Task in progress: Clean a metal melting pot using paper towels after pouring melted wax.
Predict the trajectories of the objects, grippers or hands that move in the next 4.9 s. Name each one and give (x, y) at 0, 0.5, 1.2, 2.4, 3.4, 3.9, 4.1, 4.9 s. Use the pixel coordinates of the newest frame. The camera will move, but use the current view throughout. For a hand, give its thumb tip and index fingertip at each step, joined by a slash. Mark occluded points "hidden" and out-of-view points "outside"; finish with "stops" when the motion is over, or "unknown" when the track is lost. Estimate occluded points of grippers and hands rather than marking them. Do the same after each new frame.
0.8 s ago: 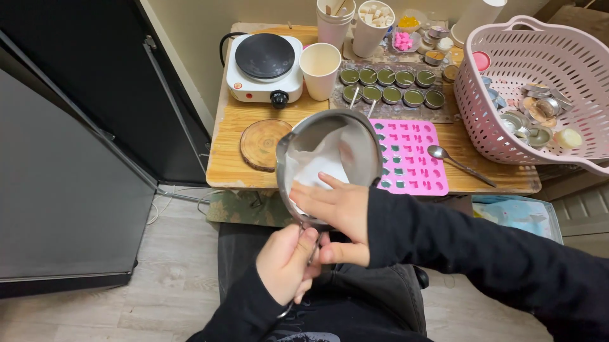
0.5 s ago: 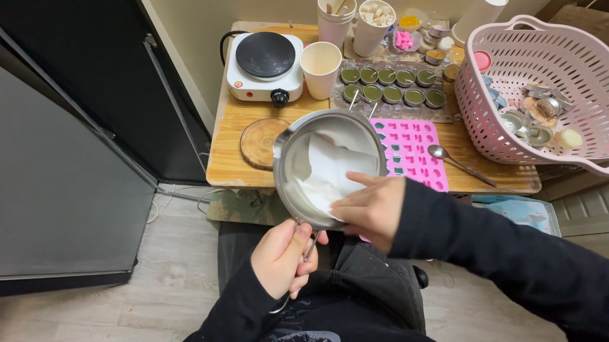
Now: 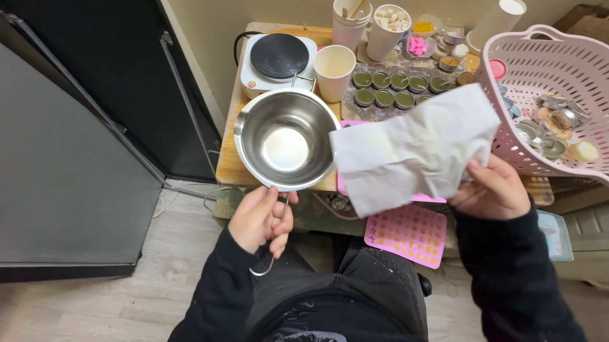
white paper towel: (415, 148) (402, 188) (387, 211) (374, 224) (388, 259) (457, 217) (488, 201) (497, 197)
left hand: (273, 185)/(294, 201) (259, 168)/(285, 184) (287, 223)/(305, 235) (355, 231)/(362, 210) (356, 232)/(360, 223) (364, 242)/(372, 222) (362, 244)/(371, 229) (360, 241)/(370, 232)
right hand: (471, 167)/(450, 146) (451, 182)/(430, 157) (431, 198)/(405, 182) (432, 235)/(383, 205) (462, 230)/(432, 202) (492, 224)/(487, 217) (518, 214)/(508, 209) (550, 194)/(559, 197)

